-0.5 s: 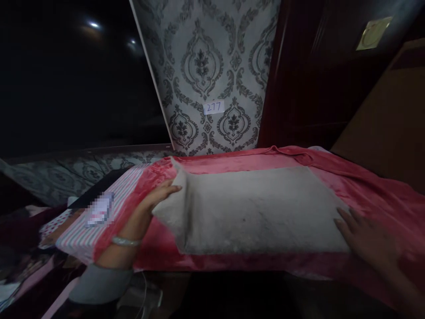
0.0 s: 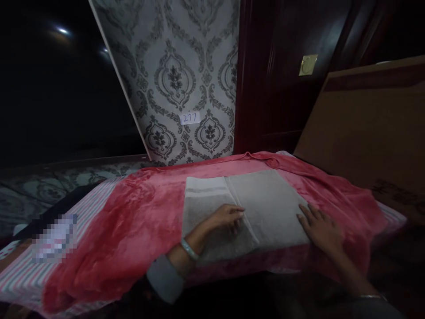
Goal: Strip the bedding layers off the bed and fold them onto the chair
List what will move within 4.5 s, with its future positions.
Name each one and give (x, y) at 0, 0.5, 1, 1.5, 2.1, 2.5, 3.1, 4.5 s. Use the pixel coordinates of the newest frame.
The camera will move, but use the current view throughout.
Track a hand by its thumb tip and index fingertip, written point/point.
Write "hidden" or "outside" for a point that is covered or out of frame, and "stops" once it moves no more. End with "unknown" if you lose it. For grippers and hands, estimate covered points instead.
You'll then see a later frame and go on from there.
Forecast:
grey striped towel: (242, 213) (247, 217) (247, 215) (250, 215) (236, 205) (236, 205) (236, 205) (228, 212)
left hand: (241, 214)/(243, 210) (186, 209)/(187, 203) (193, 215)/(194, 205) (193, 214)/(195, 204) (208, 199)/(204, 187) (210, 199)/(206, 187) (209, 197)/(206, 186) (223, 194)/(218, 179)
right hand: (301, 216)/(301, 206) (236, 204)/(238, 193) (245, 203)/(240, 190) (244, 203)/(241, 192) (226, 216)/(223, 202) (230, 199)/(230, 187) unknown

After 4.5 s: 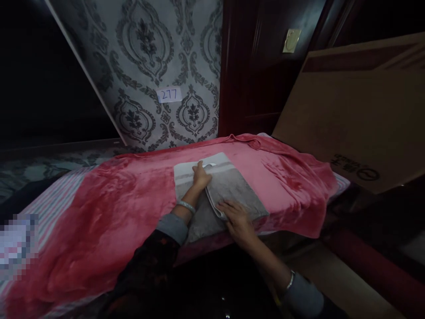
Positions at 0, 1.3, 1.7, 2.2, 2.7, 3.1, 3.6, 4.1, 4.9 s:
grey striped towel: (216, 193) (217, 192) (217, 192) (215, 195) (215, 196) (229, 169) (205, 178) (209, 193) (210, 188)
left hand: (209, 177)/(203, 163) (217, 178)/(216, 168) (215, 229)/(219, 208) (206, 231)/(219, 219) (212, 229)/(217, 222) (189, 164)/(194, 163) (185, 128)/(186, 124) (203, 175)/(202, 166) (178, 197)/(175, 188)
right hand: (229, 222)/(213, 206) (215, 227)/(209, 209) (244, 229)/(234, 213) (258, 219)/(247, 204) (257, 216)/(246, 204) (257, 157)/(250, 150) (226, 124)/(224, 120) (213, 171)/(213, 164) (240, 196)/(242, 183)

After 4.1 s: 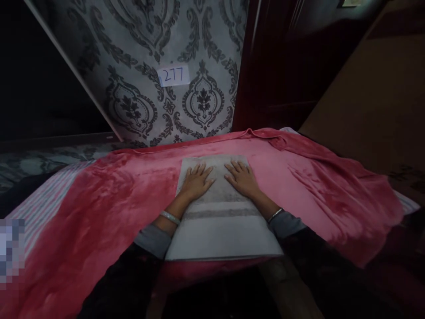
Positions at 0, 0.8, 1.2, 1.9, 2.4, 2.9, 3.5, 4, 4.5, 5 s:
left hand: (213, 181)/(212, 169) (181, 211)/(178, 197) (178, 219)/(178, 205) (221, 247)/(219, 216) (203, 241)/(210, 234) (195, 234)/(202, 226) (215, 195)/(216, 180) (207, 173)/(203, 164) (189, 175)/(185, 167) (188, 204)/(186, 200)
right hand: (225, 176)/(225, 166) (262, 216)/(262, 196) (267, 224)/(259, 208) (236, 241)/(233, 215) (249, 245)/(238, 232) (247, 228)/(237, 219) (220, 191)/(217, 177) (221, 170)/(222, 162) (236, 167)/(239, 160) (252, 203)/(248, 197)

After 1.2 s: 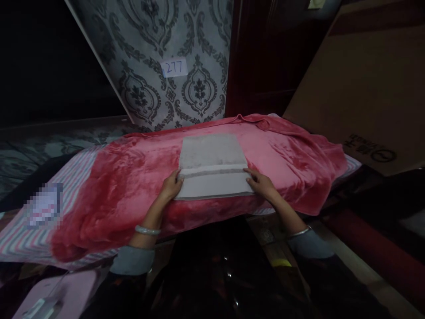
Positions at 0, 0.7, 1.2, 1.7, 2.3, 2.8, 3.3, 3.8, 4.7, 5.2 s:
left hand: (181, 179)/(180, 170) (213, 193)/(212, 175) (200, 188)/(205, 186) (194, 182)/(199, 180) (209, 162)/(209, 153) (203, 148)/(199, 143) (188, 149)/(185, 145) (188, 166)/(187, 165) (179, 168)/(180, 173) (194, 167)/(189, 155)
right hand: (247, 179)/(243, 170) (224, 190)/(223, 174) (233, 189)/(225, 183) (230, 176)/(225, 174) (213, 159)/(211, 151) (214, 146)/(215, 141) (226, 143)/(229, 139) (236, 164)/(234, 162) (243, 169)/(241, 174) (228, 167)/(229, 154)

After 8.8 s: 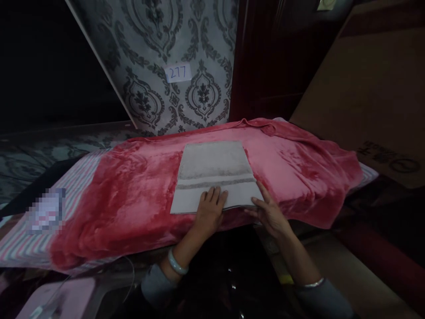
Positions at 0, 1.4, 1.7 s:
grey striped towel: (214, 175) (202, 133) (205, 186)
left hand: (219, 210)/(226, 191) (158, 86)/(158, 92) unknown
right hand: (250, 196)/(256, 179) (261, 155)/(256, 150) (239, 164)/(240, 166)

